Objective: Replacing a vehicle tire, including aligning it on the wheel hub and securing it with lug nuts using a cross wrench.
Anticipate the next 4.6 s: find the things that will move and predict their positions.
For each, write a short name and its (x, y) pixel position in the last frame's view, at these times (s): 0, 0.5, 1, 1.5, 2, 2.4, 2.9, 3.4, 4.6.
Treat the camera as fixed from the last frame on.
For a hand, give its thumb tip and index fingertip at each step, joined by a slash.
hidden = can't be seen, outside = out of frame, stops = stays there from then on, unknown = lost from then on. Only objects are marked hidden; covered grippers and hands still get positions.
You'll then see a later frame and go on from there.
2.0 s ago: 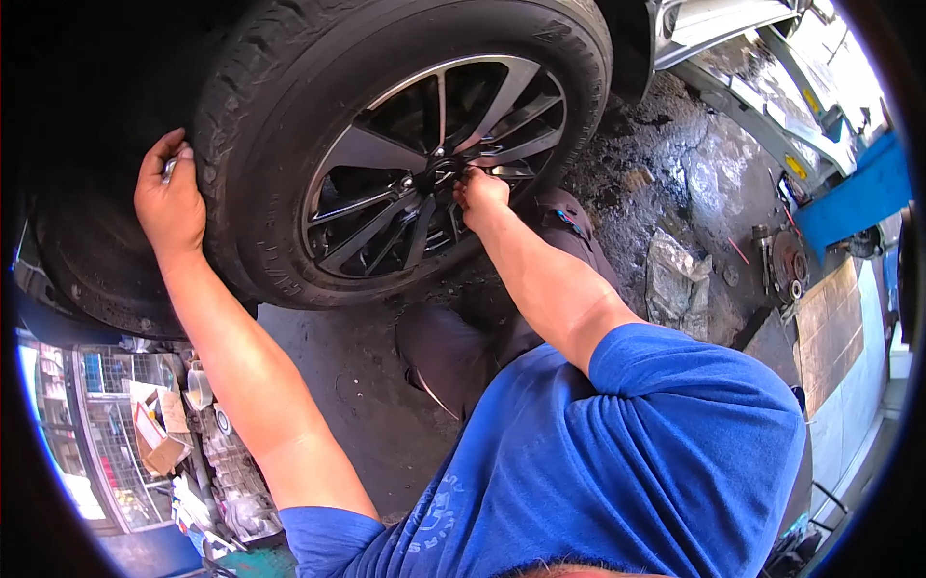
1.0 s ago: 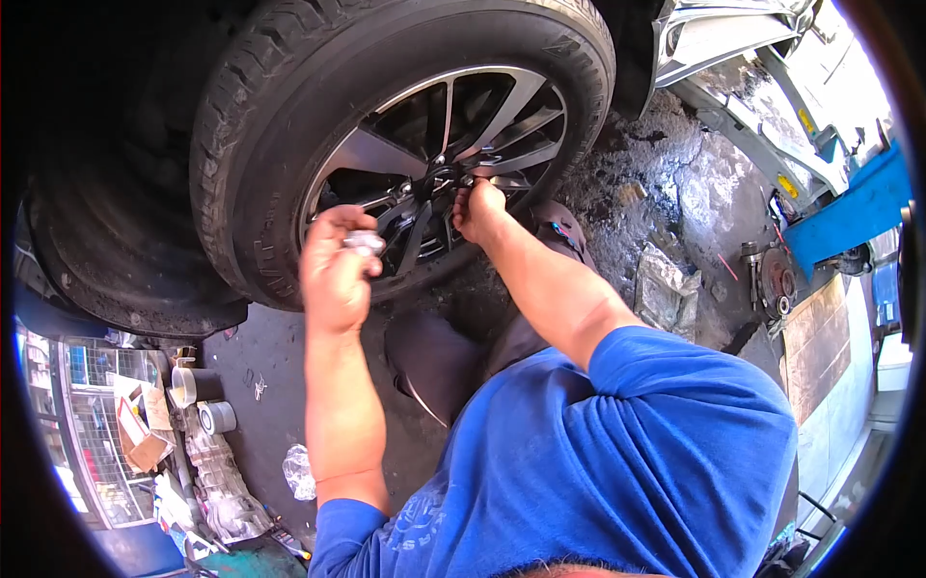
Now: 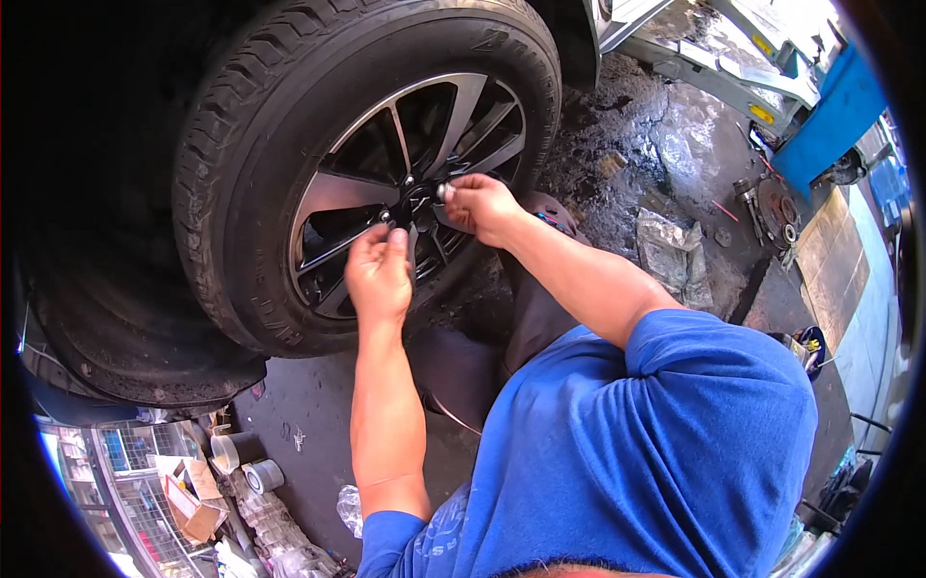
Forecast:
chrome lug nut: (446, 192) (436, 172) (439, 176) (434, 178) (443, 169) (440, 176) (445, 170) (441, 188) (441, 188)
chrome lug nut: hidden hidden hidden hidden hidden hidden (396, 334) (426, 285) (431, 215)
chrome lug nut: hidden hidden hidden hidden hidden hidden (404, 344) (435, 313) (446, 287)
left hand: (401, 230)/(393, 228) (235, 282)/(204, 299) (228, 276)/(205, 276) (227, 276)/(205, 277) (227, 277)/(202, 280) (230, 321)/(215, 320) (374, 305)/(392, 302) (390, 266)/(432, 275) (435, 262)/(452, 258)
right hand: (446, 192)/(447, 187) (438, 175)/(443, 170) (445, 166)/(449, 165) (440, 163)/(438, 171) (443, 166)/(438, 181) (442, 166)/(429, 185) (436, 155)/(441, 168) (434, 295)/(417, 281) (428, 217)/(429, 223)

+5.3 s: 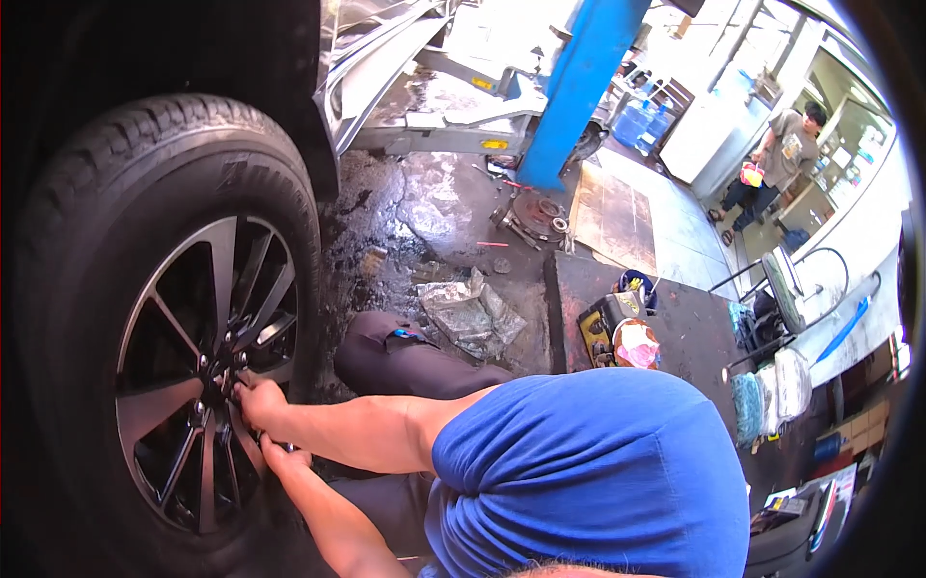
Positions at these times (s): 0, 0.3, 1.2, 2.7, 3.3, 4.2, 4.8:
chrome lug nut: (288, 448) (296, 443) hidden (218, 405) (231, 400) (230, 406) (233, 375)
left hand: (261, 423)/(274, 414) (269, 421)/(274, 417) (263, 424)/(275, 415) outside outside outside (173, 556)/(177, 577)
right hand: (237, 381)/(239, 395) (238, 383)/(240, 396) (233, 383)/(240, 401) (219, 402)/(220, 399) (234, 406)/(238, 396) (226, 409)/(231, 398) (226, 367)/(224, 376)

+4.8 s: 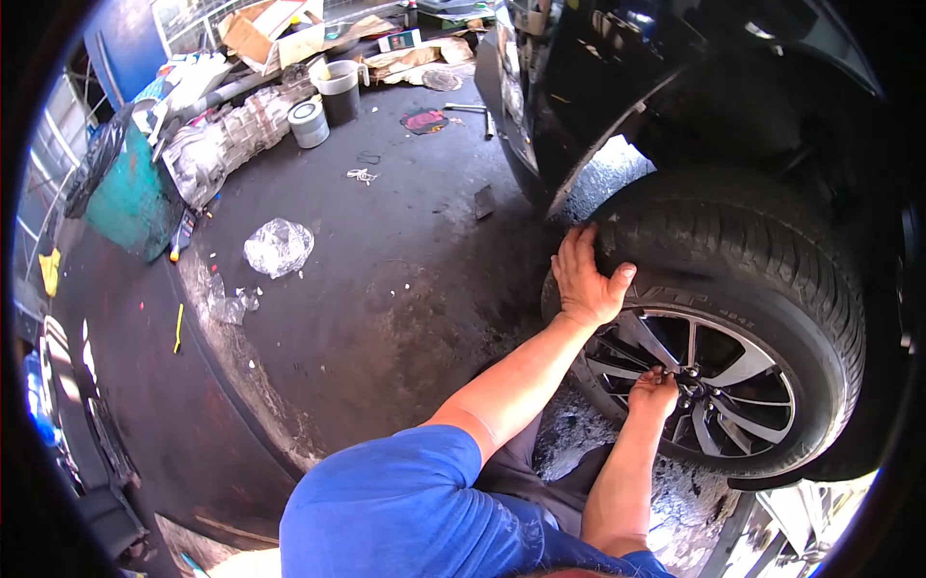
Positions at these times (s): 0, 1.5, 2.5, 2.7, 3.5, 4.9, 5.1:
left hand: (635, 269)/(588, 224) (608, 254)/(577, 219) (650, 297)/(654, 297) (652, 300)/(657, 295) (620, 430)/(594, 442) (358, 46)/(353, 52) (409, 56)/(406, 60)
right hand: (673, 373)/(667, 367) (651, 365)/(650, 361) (752, 386)/(741, 391) (747, 400)/(739, 398) (655, 448)/(640, 459) (395, 55)/(399, 72) (434, 70)/(429, 83)

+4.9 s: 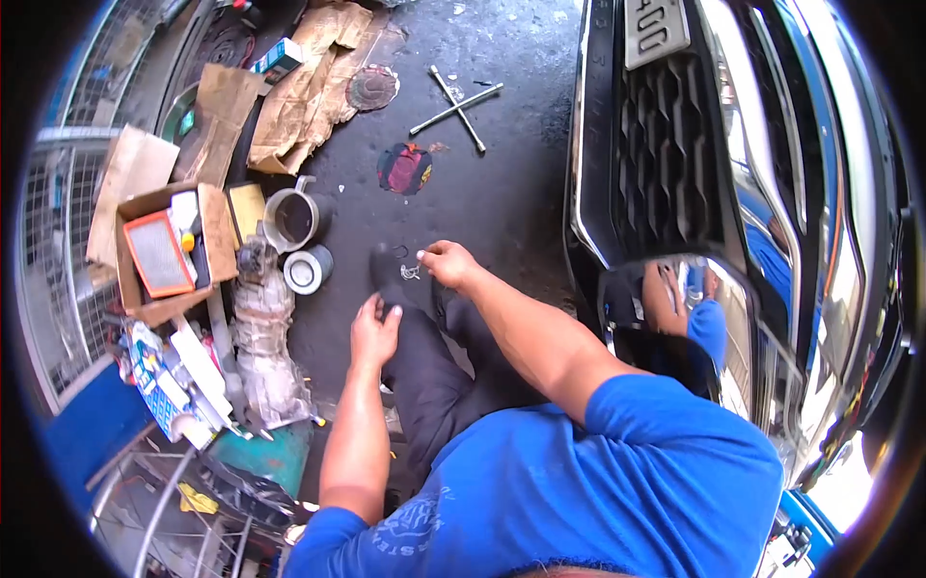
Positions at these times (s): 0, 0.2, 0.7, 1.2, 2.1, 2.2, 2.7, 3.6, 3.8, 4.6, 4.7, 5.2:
chrome cross lug wrench: (457, 107) (457, 107) (457, 107) (458, 109) (461, 277) (473, 323) (501, 436) (572, 462) (588, 461) (664, 425) (668, 420) (672, 401)
left hand: (396, 310)/(376, 294) (395, 199)/(383, 190) (427, 135)/(419, 131) (427, 133)/(423, 131) (404, 313)/(405, 314) (411, 350)/(412, 349) (437, 433)/(435, 430) (546, 466)/(559, 446) (554, 449)/(547, 436) (641, 429)/(636, 438) (642, 424)/(639, 432) (647, 401)/(644, 408)
right hand: (417, 257)/(426, 256) (449, 214)/(449, 223) (475, 257)/(474, 265) (457, 265)/(459, 273) (445, 341)/(451, 336) (453, 359)/(455, 351) (492, 436)/(498, 429) (559, 454)/(561, 450) (579, 459)/(580, 451) (674, 417)/(672, 416) (675, 413)/(674, 412) (680, 406)/(675, 405)

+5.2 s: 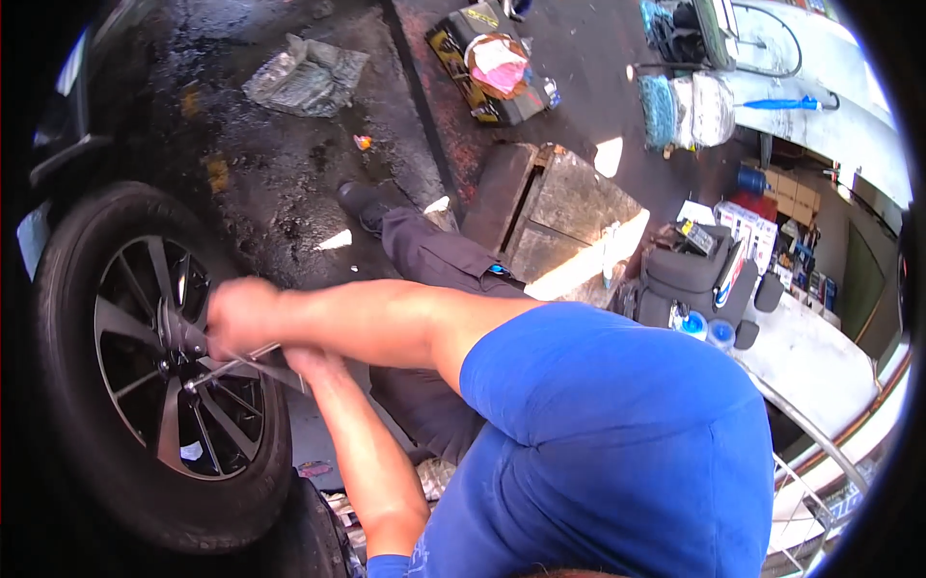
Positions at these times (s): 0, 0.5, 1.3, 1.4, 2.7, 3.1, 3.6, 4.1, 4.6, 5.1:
chrome cross lug wrench: (239, 361) (227, 358) (235, 354) (239, 354) (249, 323) (240, 343) (238, 346) (236, 305) (236, 294) (231, 273)
worn wooden box stool: (554, 221) (554, 221) (583, 231) (588, 229) hidden hidden hidden hidden hidden hidden
left hand: (279, 317)/(293, 301) (235, 342)/(255, 335) (243, 338)/(261, 333) (248, 335)/(265, 328) (266, 293)/(268, 289) (275, 313)/(286, 307) (245, 322)/(247, 308) (259, 255)/(249, 246) (272, 234)/(290, 233) (247, 246)/(262, 242)
right hand: (224, 342)/(233, 338) (486, 260)/(483, 244) (517, 258)/(519, 251) (489, 197)/(492, 185) (293, 376)/(287, 374) (247, 272)/(257, 254) (230, 327)/(202, 305) (255, 331)/(247, 321) (248, 326)/(239, 317) (247, 215)/(263, 220)

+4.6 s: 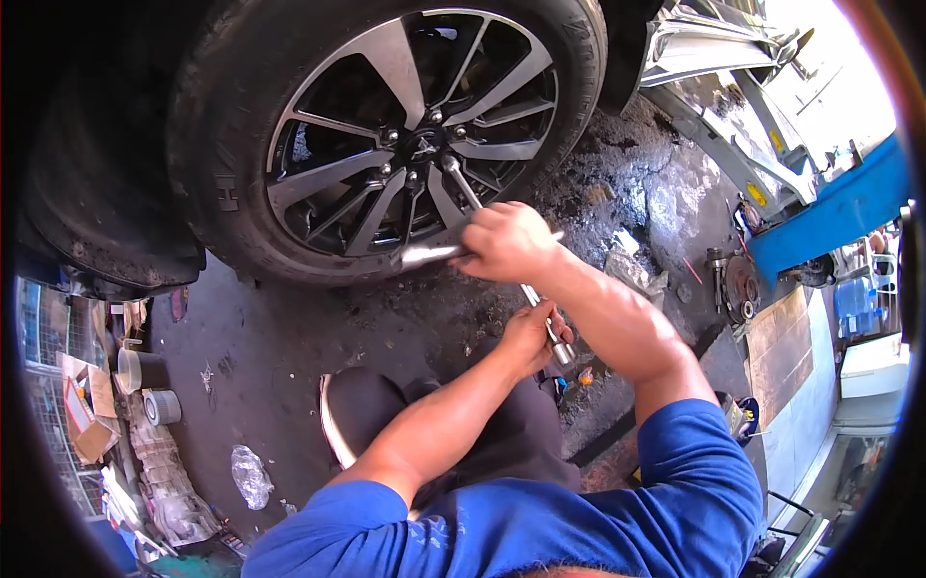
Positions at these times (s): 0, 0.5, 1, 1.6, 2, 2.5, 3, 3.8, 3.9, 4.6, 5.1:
left hand: (549, 293)/(555, 315) (531, 263)/(537, 281) (529, 262)/(531, 268) (536, 272)/(539, 278) (535, 264)/(540, 273) (532, 252)/(533, 257) (548, 274)/(551, 282) (528, 252)/(532, 260) (534, 250)/(537, 255) (536, 264)/(540, 274) (532, 255)/(534, 265)
right hand: (463, 254)/(482, 242) (536, 264)/(533, 283) (552, 229)/(552, 193) (482, 227)/(498, 219) (547, 226)/(555, 231) (535, 245)/(536, 243) (524, 228)/(538, 226) (555, 254)/(558, 245) (520, 247)/(524, 221) (554, 224)/(556, 204) (555, 246)/(559, 239)

